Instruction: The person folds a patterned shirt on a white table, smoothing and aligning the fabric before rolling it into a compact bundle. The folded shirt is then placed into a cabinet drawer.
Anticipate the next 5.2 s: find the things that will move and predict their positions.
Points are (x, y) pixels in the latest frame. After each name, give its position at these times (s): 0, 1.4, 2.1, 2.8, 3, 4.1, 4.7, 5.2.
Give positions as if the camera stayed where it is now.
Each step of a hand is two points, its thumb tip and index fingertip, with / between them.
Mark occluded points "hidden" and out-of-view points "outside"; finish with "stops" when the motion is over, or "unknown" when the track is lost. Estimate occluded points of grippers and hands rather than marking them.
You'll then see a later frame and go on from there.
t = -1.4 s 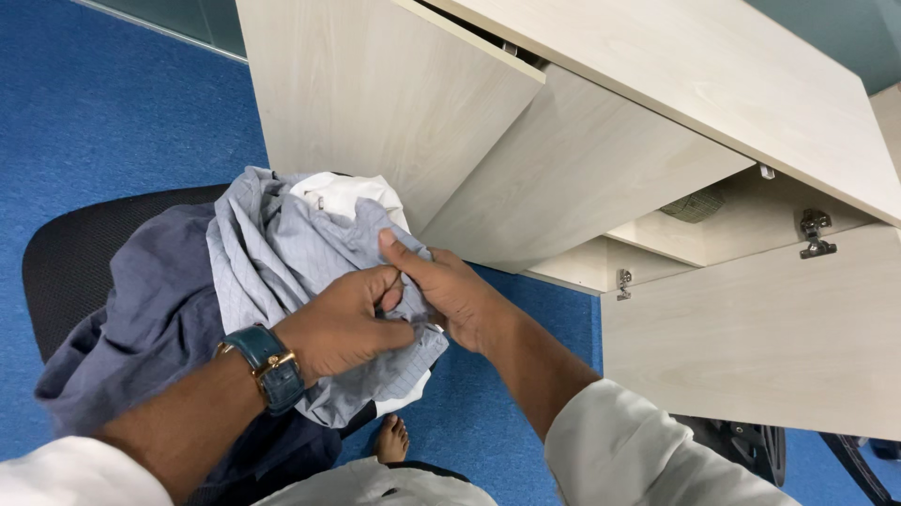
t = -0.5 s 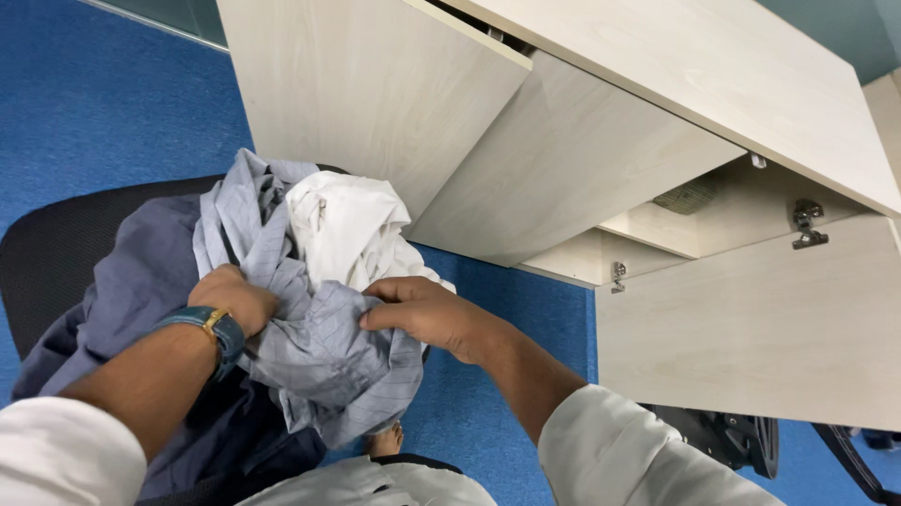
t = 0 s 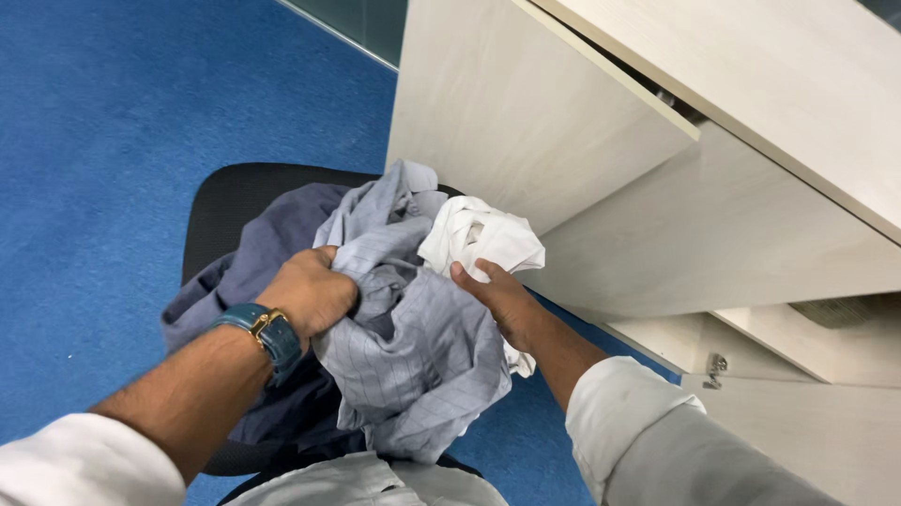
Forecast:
light blue-grey patterned shirt: (408, 330) (420, 343) (451, 364) (505, 349) (512, 358) (606, 452) (684, 431) (674, 346)
white garment: (481, 242) (481, 242) (410, 254) (385, 258) (387, 265) (395, 289) stops
left hand: (347, 293)/(353, 259) (512, 287)/(511, 214) (553, 313)/(503, 285) (397, 274)/(372, 271) (408, 276)/(381, 282) (619, 331)/(613, 393) (638, 495)/(641, 381) (751, 251)/(747, 264)
right hand: (454, 264)/(475, 265) (469, 274)/(432, 288) (527, 271)/(504, 276) (631, 310)/(650, 328) (644, 334)/(661, 351) (693, 434)/(641, 392) (847, 408)/(782, 372) (802, 343)/(791, 304)

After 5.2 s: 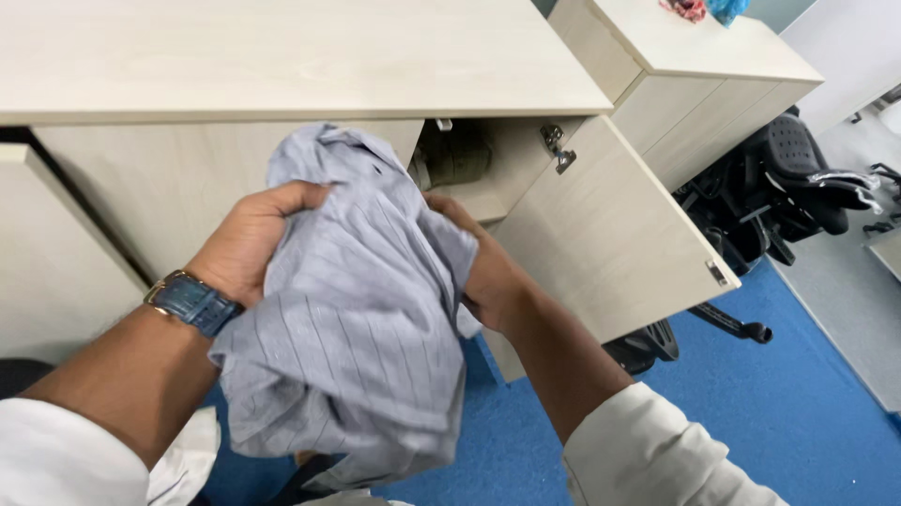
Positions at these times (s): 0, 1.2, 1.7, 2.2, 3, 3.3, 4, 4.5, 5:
light blue-grey patterned shirt: (352, 302) (311, 86) (288, 112) (295, 122) (250, 114) (253, 110) (216, 84) (227, 53) (268, 82)
left hand: (323, 192)/(350, 196) (278, 42)/(229, 5) (113, 108)/(88, 97) (277, 30)/(229, 33) (142, 38)/outside outside/(245, 52) outside outside (228, 31)/outside
right hand: (413, 229)/(412, 199) (339, 8)/outside outside outside outside outside (266, 88)/(280, 33) outside outside

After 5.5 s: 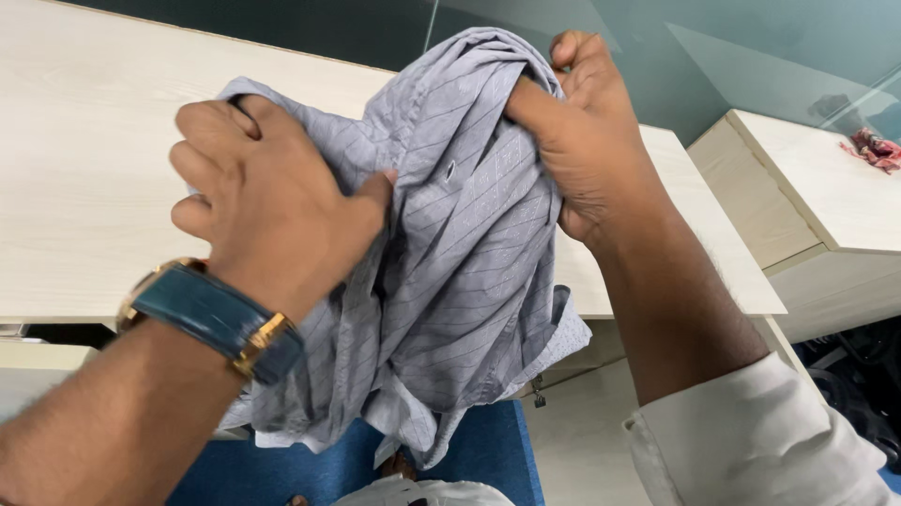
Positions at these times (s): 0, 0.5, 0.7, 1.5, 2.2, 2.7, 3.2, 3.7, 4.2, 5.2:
light blue-grey patterned shirt: (429, 253) (435, 276) (432, 274) (446, 289) (423, 281) (405, 264) (420, 261) (427, 248) (367, 224) (385, 277)
left hand: (375, 190)/(241, 111) (491, 194)/(413, 83) (447, 153)/(449, 154) (444, 254)/(417, 244) (343, 124)/(375, 159) (287, 78)/(287, 142) (327, 121)/(306, 100) (370, 163)/(377, 165) (287, 36)/(331, 42) (327, 159)/(294, 125)
right hand: (511, 82)/(548, 63) (504, 107)/(531, 54) (506, 85)/(519, 73) (575, 80)/(567, 84) (537, 139)/(522, 151) (580, 131)/(560, 104) (529, 73)/(515, 53) (562, 64)/(567, 32) (444, 250)/(456, 243) (449, 49)/(468, 74)

